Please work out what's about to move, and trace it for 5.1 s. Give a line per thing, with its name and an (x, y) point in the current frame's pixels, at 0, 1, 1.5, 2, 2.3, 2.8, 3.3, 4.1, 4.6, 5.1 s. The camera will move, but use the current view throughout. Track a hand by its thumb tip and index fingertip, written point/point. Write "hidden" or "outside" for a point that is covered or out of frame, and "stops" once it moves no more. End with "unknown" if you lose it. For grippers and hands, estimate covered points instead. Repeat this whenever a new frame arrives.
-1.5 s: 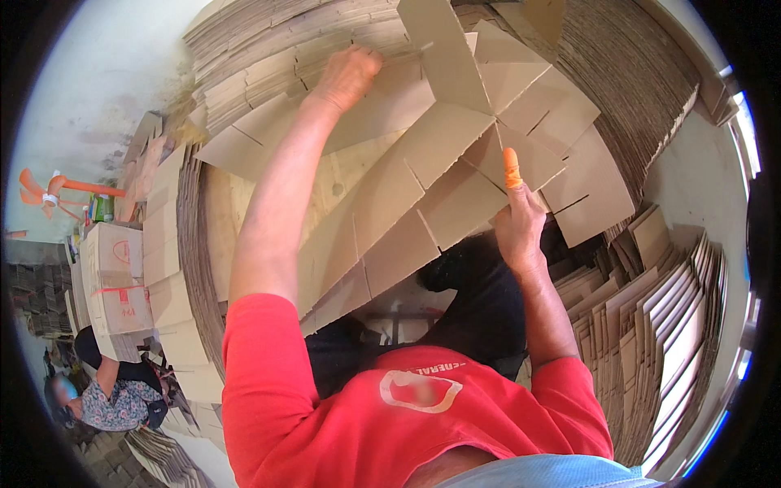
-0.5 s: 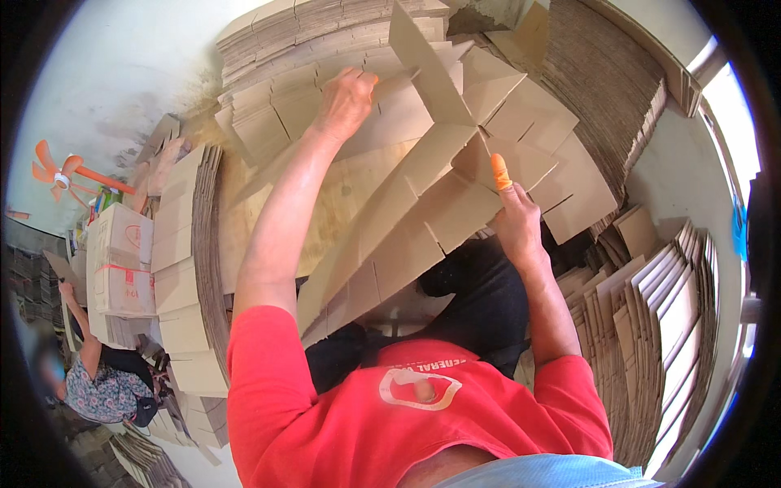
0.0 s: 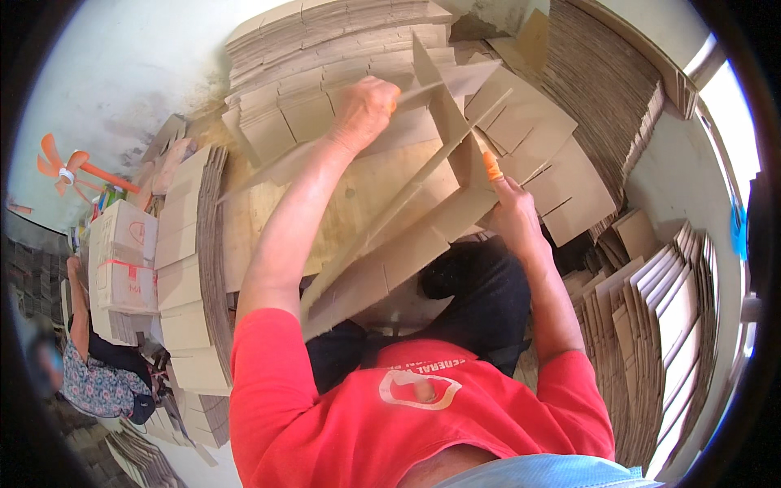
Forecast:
cardboard divider grid: (415, 213) (396, 195) (419, 190) (413, 189) (409, 189) (383, 214) (378, 219) (359, 218) (313, 228) (313, 228)
long slotted cardboard strip: (354, 124) (368, 153) (373, 155) (371, 158) (369, 160) (334, 191) (327, 205) (297, 187) (246, 223) (246, 223)
short slotted cardboard sheet: hidden (516, 114) (516, 114) (526, 122) (545, 124) (482, 143) (456, 156) (433, 159) (431, 183) (430, 183)
left hand: (385, 101)/(389, 98) (320, 248)/(310, 226) (349, 240)/(344, 220) (352, 239)/(346, 227) (359, 236)/(353, 224) (359, 240)/(356, 231) (363, 245)/(359, 234) (332, 149)/(331, 147) (340, 152)/(329, 139) (320, 201)/(308, 179)
right hand: (498, 207)/(488, 158) (507, 179)/(490, 151) (553, 114)/(565, 96) (555, 125)/(563, 115) (576, 106)/(580, 103) (569, 127)/(567, 89) (537, 147)/(531, 115) (510, 172)/(499, 147) (496, 185)/(493, 163) (573, 201)/(591, 186)

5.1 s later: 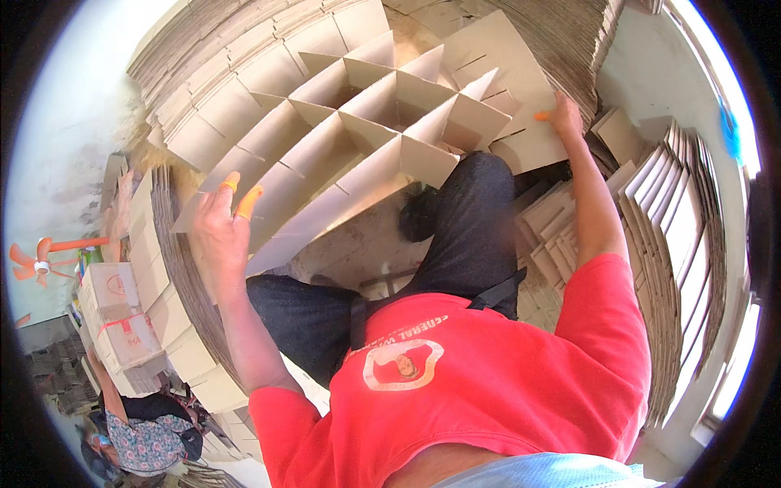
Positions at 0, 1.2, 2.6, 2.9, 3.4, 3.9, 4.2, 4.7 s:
short slotted cardboard sheet: (512, 91) (383, 72) (313, 146) (309, 150) (294, 146) (281, 144) (282, 149) (292, 155)
short slotted cardboard sheet: hidden (185, 246) (220, 258) (225, 248) (230, 239) (232, 231) stops
left hand: (253, 192)/(234, 174) (201, 295)/(200, 283) (242, 291)/(234, 274) (245, 281)/(237, 263) (252, 274)/(243, 252) stops
right hand: (541, 109)/(557, 90) (441, 19)/outside (318, 101)/(284, 61) (317, 102)/(288, 68) (331, 119)/(306, 79) (324, 120)/(300, 70) (328, 124)/(299, 83) (323, 131)/(302, 108)

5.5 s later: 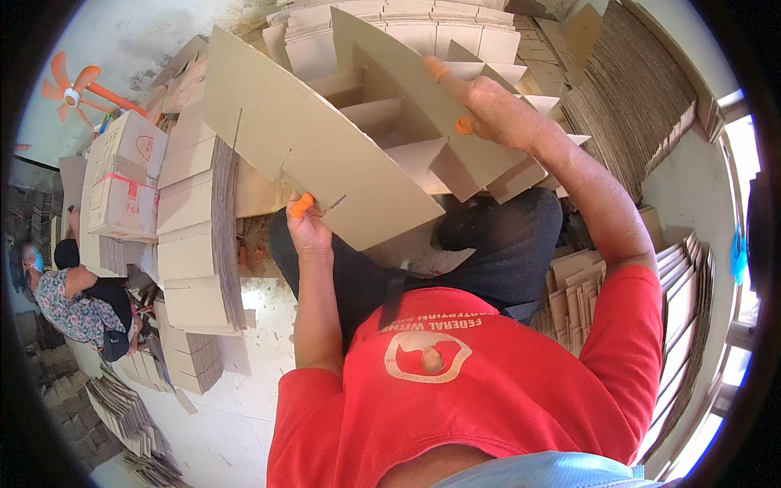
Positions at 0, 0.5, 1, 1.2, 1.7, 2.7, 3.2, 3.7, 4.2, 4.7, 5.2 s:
cardboard divider grid: (397, 128) (397, 128) (397, 128) (397, 128) (397, 128) (343, 134) (336, 136) (332, 135) (340, 132) (341, 134) (395, 113)
short slotted cardboard sheet: (427, 110) (421, 111) (405, 109) hidden hidden hidden hidden hidden hidden hidden hidden
short slotted cardboard sheet: (311, 146) (314, 145) (284, 124) (326, 122) (412, 82) (400, 98) (389, 100) (381, 107) (370, 107) (359, 113) (351, 131)
left hand: (304, 192)/(305, 175) (305, 191)/(304, 172) (286, 195)/(286, 173) (307, 167)/(308, 148) (299, 152)/(299, 138) (342, 159)/(343, 150) (345, 160)/(344, 152) (297, 119)/(291, 107) (303, 129)/(299, 120) (303, 128)/(300, 119) (301, 134)/(277, 120)
right hand: (464, 120)/(428, 61) (461, 141)/(431, 82) (421, 151)/(421, 83) (433, 145)/(442, 75) (471, 105)/(492, 32) (444, 93)/(441, 25) (439, 105)/(440, 38) (432, 114)/(431, 45) (429, 118)/(419, 48) (412, 132)/(386, 72) (403, 132)/(389, 95)

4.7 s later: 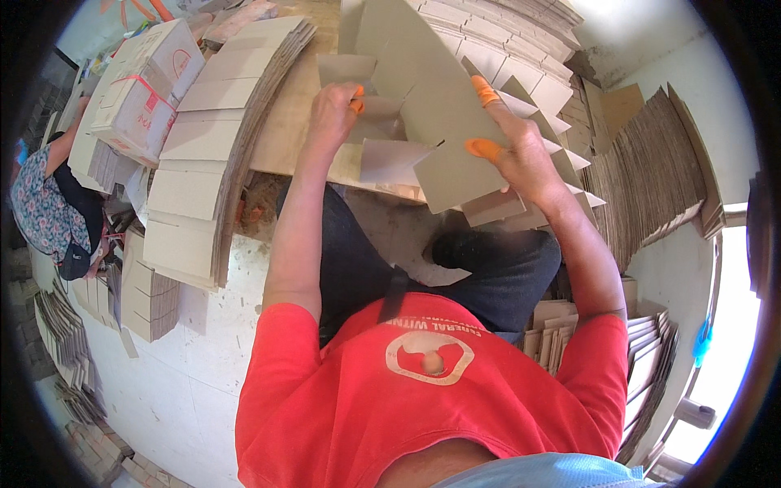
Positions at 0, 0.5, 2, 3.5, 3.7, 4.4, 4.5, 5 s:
cardboard divider grid: (390, 122) (456, 123) hidden hidden hidden hidden hidden hidden
short slotted cardboard sheet: (437, 110) (408, 123) hidden hidden hidden hidden hidden hidden
bundle of short cardboard sheets: hidden hidden (720, 190) (716, 178) (723, 209) (624, 194) (625, 194) (638, 181)
left hand: (355, 103)/(357, 92) (361, 108)/(344, 84) (218, 158)/(198, 144) (384, 141)/(385, 125) (380, 137)/(380, 121) (361, 156)/(362, 140) (364, 156)/(364, 141) (388, 148)/(388, 133)
right hand: (478, 146)/(476, 84) (457, 142)/(456, 104) (596, 181)/(595, 160) (715, 202)/(729, 193) (729, 214)/(742, 196) (600, 252)/(624, 240) (602, 251)/(626, 232) (611, 239)/(628, 238)

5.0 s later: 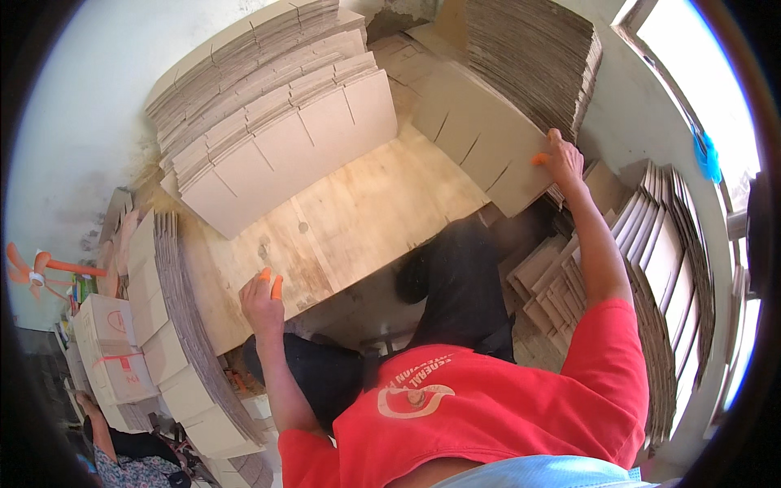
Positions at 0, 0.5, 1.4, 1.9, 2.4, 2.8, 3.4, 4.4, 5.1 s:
short slotted cardboard sheet: (482, 137) (473, 83) (411, 87) (397, 98) (389, 101) (378, 104) (359, 104) (389, 96) (383, 95)
long slotted cardboard strip: (293, 156) (293, 156) (287, 164) (284, 187) (280, 186) (313, 188) (335, 192) (356, 224) (357, 238)
long slotted cardboard strip: hidden hidden hidden (268, 155) (268, 155) (268, 155) (268, 155) (278, 168) (270, 172)
left hand: (277, 280)/(267, 271) (291, 180)/(276, 165) (318, 122)/(318, 120) (323, 139)/(327, 142) (326, 142)/(329, 145) (362, 156)/(368, 154) (380, 186)/(367, 176) (308, 113)/(310, 112) (313, 120)/(315, 120)
right hand: (537, 159)/(553, 141) (525, 115)/(533, 96) (449, 115)/(462, 74) (446, 129)/(453, 88) (448, 140)/(450, 99) (437, 165)/(428, 126) (427, 164)/(419, 130) (439, 154)/(432, 114) (445, 169)/(433, 129)

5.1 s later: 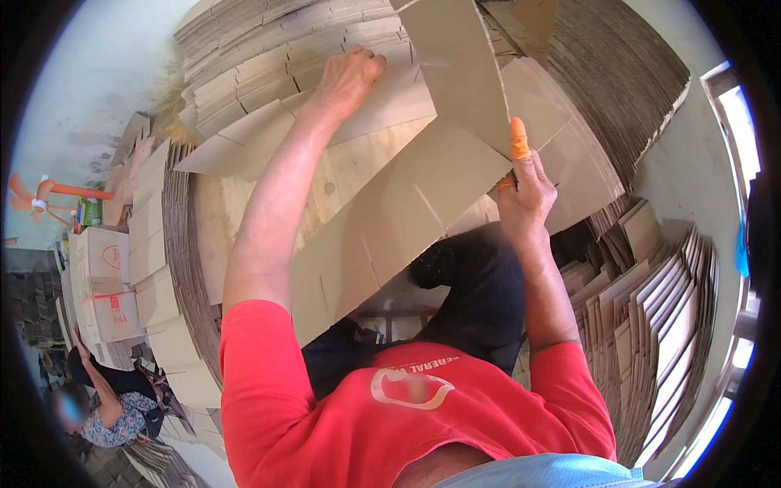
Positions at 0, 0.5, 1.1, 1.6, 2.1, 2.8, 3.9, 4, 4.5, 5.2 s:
short slotted cardboard sheet: (461, 67) (456, 71) (448, 76) (457, 83) (456, 85) (445, 70) (453, 65) (453, 65) (446, 92) (445, 145)
long slotted cardboard strip: (390, 220) (392, 232) (391, 247) (396, 249) (393, 247) (412, 250) (418, 258) (417, 259) (410, 262) (409, 254)
long slotted cardboard strip: (305, 124) (308, 129) (312, 138) (317, 142) (345, 140) (392, 179) (396, 205) (395, 207) (391, 221) (386, 226)
long slotted cardboard strip: hidden hidden (288, 115) (288, 115) (288, 115) (307, 112) (294, 132) (297, 134) (313, 125) (333, 166)
left hand: (368, 73)/(370, 74) (373, 78)/(378, 77) (378, 93)/(386, 91) (373, 108)/(383, 107) (415, 118)/(419, 119) (373, 75)/(361, 45) (365, 73)/(366, 63) (362, 74)/(364, 65) (367, 73)/(362, 70) (388, 147)/(348, 132)
right hand: (508, 171)/(512, 125) (503, 179)/(509, 127) (492, 187)/(497, 137) (504, 190)/(503, 140) (491, 190)/(498, 138) (507, 194)/(503, 141) (521, 205)/(519, 151) (522, 205)/(522, 150) (516, 200)/(506, 146) (518, 172)/(495, 141)

